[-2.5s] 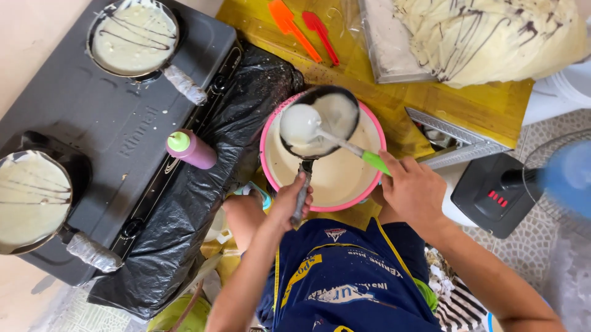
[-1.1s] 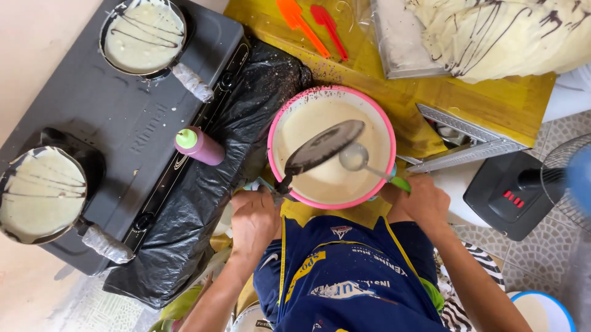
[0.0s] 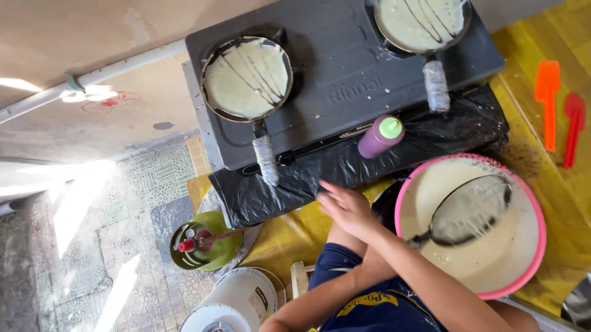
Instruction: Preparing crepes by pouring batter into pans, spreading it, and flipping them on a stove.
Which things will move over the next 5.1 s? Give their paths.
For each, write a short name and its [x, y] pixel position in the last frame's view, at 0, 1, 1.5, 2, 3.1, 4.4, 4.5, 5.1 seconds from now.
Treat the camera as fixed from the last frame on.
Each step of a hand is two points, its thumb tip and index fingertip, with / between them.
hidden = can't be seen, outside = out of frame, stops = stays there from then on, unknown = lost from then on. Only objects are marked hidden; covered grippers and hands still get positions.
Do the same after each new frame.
small frying pan with wrapped handle: [470, 210] [239, 79] [237, 78] stops
small frying pan with wrapped handle: [247, 78] [573, 127] outside outside [387, 184] [257, 133] [300, 141] [451, 215]
ladle with green handle: hidden [470, 301] [470, 301] [470, 301] [470, 301] [470, 301] [470, 301] [519, 284]
purple squeeze bottle with green cap: [380, 136] [380, 136] [380, 136] [380, 136] [483, 230] [388, 145] [394, 146] [394, 146]
left hand: [393, 234]/[388, 226] [241, 149]/[243, 146] unknown
right hand: [323, 195]/[320, 182] outside/[559, 223] outside outside [452, 221]/[485, 196] [358, 160]/[393, 132] [366, 175]/[404, 145] [521, 307]/[519, 305]

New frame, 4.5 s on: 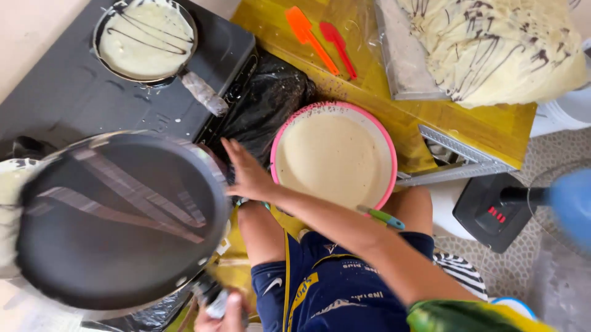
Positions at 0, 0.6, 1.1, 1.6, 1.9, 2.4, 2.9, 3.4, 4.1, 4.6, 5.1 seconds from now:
small frying pan with wrapped handle: [122, 221] [311, 166] [308, 149] [287, 139] [297, 140] [341, 150] [354, 153] [358, 155] [343, 155] [332, 155] [309, 153]
ladle with green handle: [377, 215] [386, 176] [389, 171] [364, 138] [361, 141] [374, 151] [407, 147] [406, 145] [384, 182] [372, 204] [386, 207]
left hand: [235, 292]/[244, 301] [295, 225]/[281, 231] [294, 200]/[277, 211] [282, 189]/[283, 205] [301, 203]/[311, 215] [323, 183]/[321, 201] [332, 212]/[325, 223] [333, 216]/[330, 230] [301, 213]/[282, 220] [298, 207]/[286, 211] [311, 211]/[305, 224]
right hand: [221, 192]/[228, 145] [402, 187]/[400, 187] [436, 189]/[426, 173] [409, 164]/[399, 149] [411, 169]/[400, 153] [412, 186]/[411, 165] [434, 188]/[436, 167] [438, 188]/[441, 166] [412, 201]/[406, 188] [392, 217]/[384, 211] [225, 91]/[226, 86]

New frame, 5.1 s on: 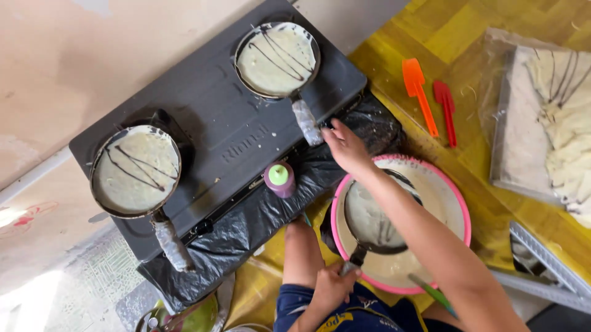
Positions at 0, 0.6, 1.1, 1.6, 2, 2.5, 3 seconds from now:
small frying pan with wrapped handle: [380, 212] [281, 60] [278, 62] [276, 69] stops
small frying pan with wrapped handle: [277, 60] [459, 31] outside outside [415, 87] [222, 208] [352, 236]
purple squeeze bottle with green cap: [280, 179] [280, 179] [280, 179] [280, 179] [280, 179] [287, 182] [413, 287]
left hand: [360, 268]/[349, 278] [304, 109]/[311, 121] [281, 113]/[303, 117] [319, 203]/[330, 210] [423, 225]/[405, 194] [247, 309]/[243, 308] [323, 300]/[320, 309]
right hand: [328, 133]/[329, 125] [493, 148]/[463, 122] outside outside [458, 174]/[435, 186] [278, 198]/[297, 164] [388, 290]/[403, 249]

